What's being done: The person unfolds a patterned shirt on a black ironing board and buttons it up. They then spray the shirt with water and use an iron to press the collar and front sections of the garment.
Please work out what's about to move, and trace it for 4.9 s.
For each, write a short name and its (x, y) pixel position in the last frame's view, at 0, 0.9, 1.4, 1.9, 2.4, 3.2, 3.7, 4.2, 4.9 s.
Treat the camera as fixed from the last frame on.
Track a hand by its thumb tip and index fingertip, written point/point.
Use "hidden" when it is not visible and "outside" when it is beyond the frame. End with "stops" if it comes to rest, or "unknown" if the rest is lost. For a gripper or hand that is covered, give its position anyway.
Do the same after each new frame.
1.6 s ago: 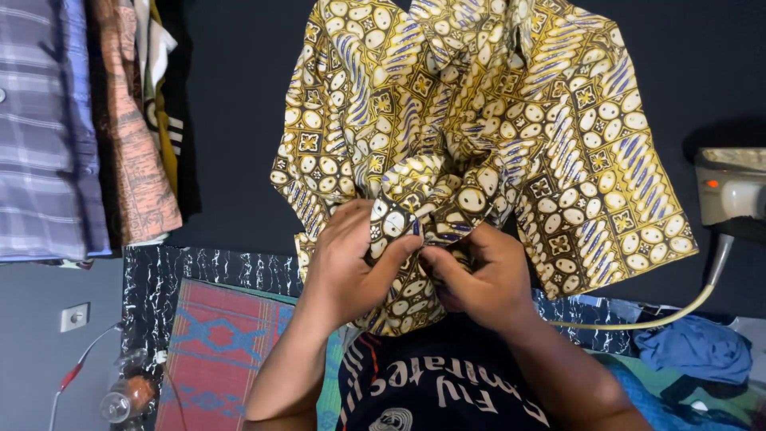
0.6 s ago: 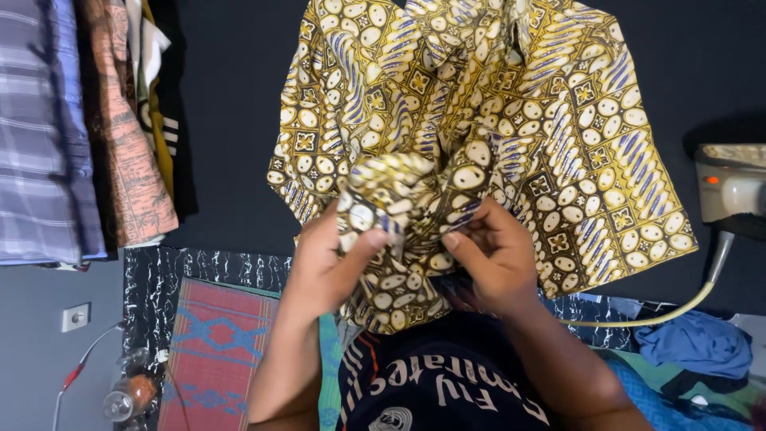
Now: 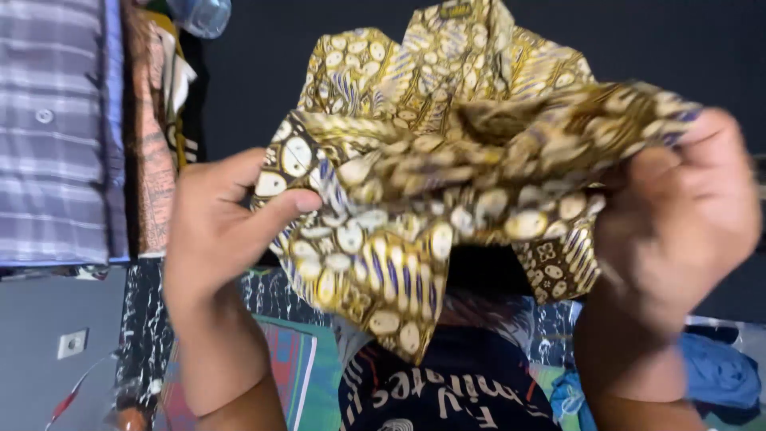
yellow patterned batik shirt: (449, 162) (456, 141) (474, 136) (478, 138) (477, 140) (468, 153) (431, 230) (429, 202) (434, 189)
left hand: (318, 200)/(290, 199) (473, 186)/(460, 169) (492, 200)/(476, 203) (484, 205)/(491, 202) (469, 209)/(482, 213) (393, 228)/(386, 239) unknown
right hand: (642, 159)/(649, 138) (595, 108)/(612, 99) (488, 206)/(518, 204) (501, 208)/(510, 215) (495, 209)/(502, 205) (605, 208)/(605, 203) outside (705, 350)/(694, 354) (581, 115)/(598, 88)

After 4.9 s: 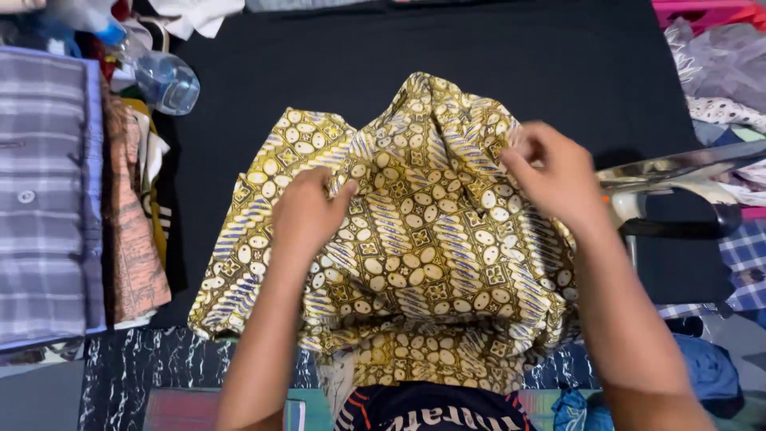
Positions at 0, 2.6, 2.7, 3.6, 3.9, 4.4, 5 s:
yellow patterned batik shirt: (401, 233) (302, 221) (356, 221) (375, 238) stops
left hand: (350, 191)/(329, 180) outside outside (364, 80)/(352, 80) (369, 77)/(356, 60) (369, 99)/(360, 75) (192, 47)/(165, 43)
right hand: (504, 161)/(512, 140) (512, 200)/(521, 165) (541, 177)/(546, 161) (512, 175)/(523, 168) (511, 172)/(530, 150) (479, 193)/(495, 157) (527, 225)/(529, 208)

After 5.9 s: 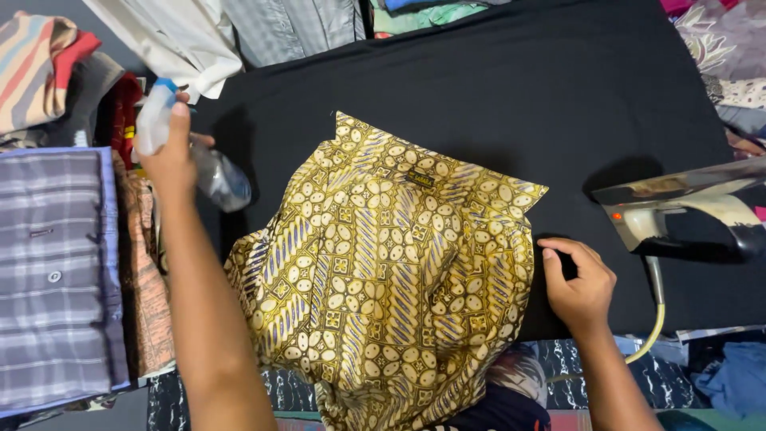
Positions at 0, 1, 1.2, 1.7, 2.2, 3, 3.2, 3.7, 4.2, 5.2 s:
clear spray bottle with blue nozzle: (197, 156) (250, 214) (281, 211) (323, 211) (228, 175) (175, 148) (176, 156) stops
electric iron with black handle: (685, 213) (685, 213) (685, 213) (685, 213) (685, 213) (683, 197) (679, 174) (490, 193) (480, 187) (456, 180)
left hand: (182, 107)/(180, 96) (299, 187)/(297, 187) (331, 195)/(326, 199) (370, 201)/(369, 196) (246, 138)/(239, 131) (195, 134)/(152, 125) (216, 164)/(139, 152) (326, 162)/(302, 143) (341, 141)/(323, 142) (336, 137)/(328, 146)
right hand: (551, 248)/(542, 244) (554, 245)/(544, 245) (556, 245)/(546, 246) (555, 246)/(547, 248) (601, 252)/(587, 251) (709, 224)/(719, 213) (718, 185)/(714, 186) (472, 184)/(500, 172) (456, 176)/(496, 170) (433, 168)/(474, 158)

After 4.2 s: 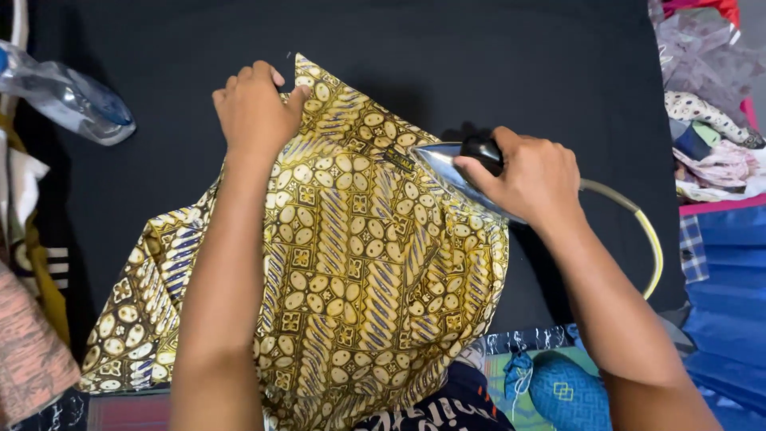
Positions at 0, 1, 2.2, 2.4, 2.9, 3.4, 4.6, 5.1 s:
yellow patterned batik shirt: (335, 251) (338, 249) (343, 249) (342, 250) (348, 250) (350, 249) (351, 239) (350, 237)
electric iron with black handle: (479, 174) (455, 164) (442, 164) (443, 148) (424, 140) (407, 137) (368, 83) (352, 75)
left hand: (304, 87)/(278, 84) (298, 81)/(286, 91) (302, 83)/(288, 96) (302, 83)/(288, 95) (303, 88)/(286, 96) (296, 89)/(281, 98) (281, 83)/(267, 99) (279, 81)/(265, 99)
right hand: (460, 161)/(502, 159) (439, 149)/(482, 142) (421, 157)/(462, 151) (417, 137)/(463, 134) (401, 132)/(440, 126) (388, 130)/(423, 117) (340, 69)/(378, 66) (326, 53)/(364, 49)

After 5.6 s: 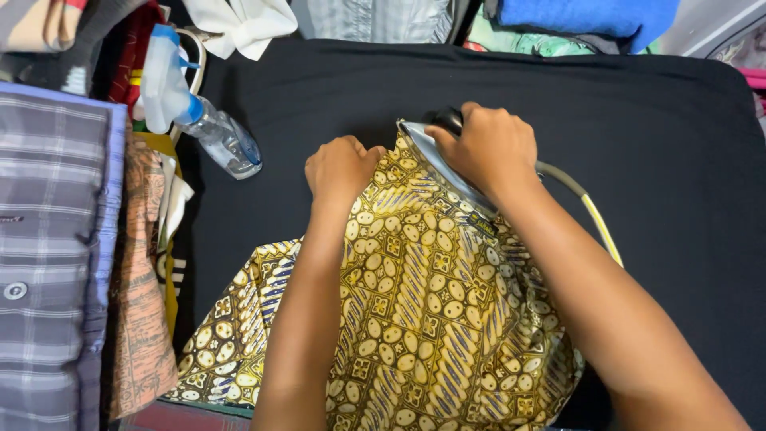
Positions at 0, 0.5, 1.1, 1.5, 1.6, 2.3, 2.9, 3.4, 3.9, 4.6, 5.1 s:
yellow patterned batik shirt: (413, 302) (413, 303) (413, 303) (414, 299) (415, 297) (414, 304) (412, 303) (414, 305) (410, 302) (409, 309) (411, 321)
electric iron with black handle: (452, 156) (454, 162) (452, 161) (456, 185) (456, 184) (446, 187) (447, 176) (453, 185) (452, 165) (508, 227) (538, 234)
left hand: (381, 152)/(365, 167) (379, 151)/(364, 165) (380, 149)/(365, 162) (379, 149)/(364, 163) (378, 149)/(364, 164) (376, 152)/(364, 162) (374, 159)/(363, 160) (372, 158)/(361, 159) (371, 157)/(360, 156) (375, 161)/(366, 160) (448, 182)/(430, 142)
right hand: (433, 132)/(466, 134) (433, 136)/(466, 139) (429, 135)/(462, 136) (435, 174)/(467, 165) (433, 171)/(467, 163) (425, 174)/(457, 163) (425, 162)/(460, 154) (427, 165)/(463, 158) (430, 138)/(462, 138) (486, 209)/(520, 206) (512, 223)/(557, 219)

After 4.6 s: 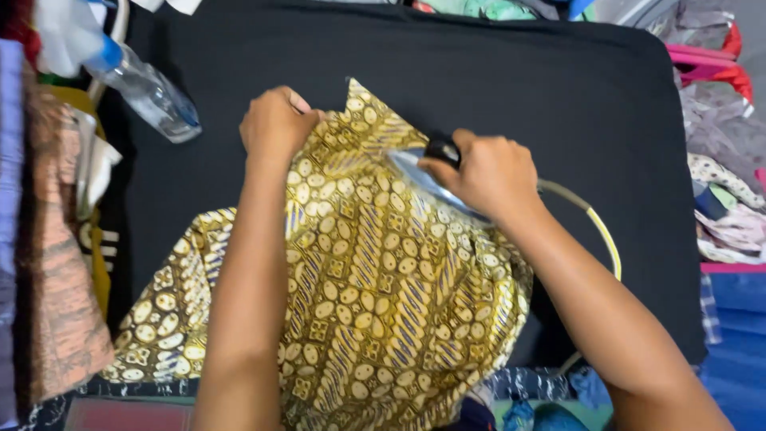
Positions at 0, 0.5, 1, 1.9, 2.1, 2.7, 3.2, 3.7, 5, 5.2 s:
electric iron with black handle: (446, 177) (474, 184) (505, 212) (531, 234) (534, 229) (541, 262) (543, 254) (542, 231) (509, 203) (504, 207)
left hand: (316, 116)/(306, 114) (389, 134)/(371, 95) (393, 141)/(374, 98) (394, 142)/(374, 99) (394, 141)/(373, 98) (396, 141)/(377, 97) (395, 139)/(376, 98) stops
right hand: (426, 160)/(458, 157) (450, 173)/(491, 169) (488, 207)/(527, 200) (514, 229)/(553, 223) (517, 227)/(555, 219) (529, 259)/(569, 252) (531, 241)/(568, 234) (525, 216)/(570, 221) (492, 190)/(532, 193) (495, 203)/(527, 196)

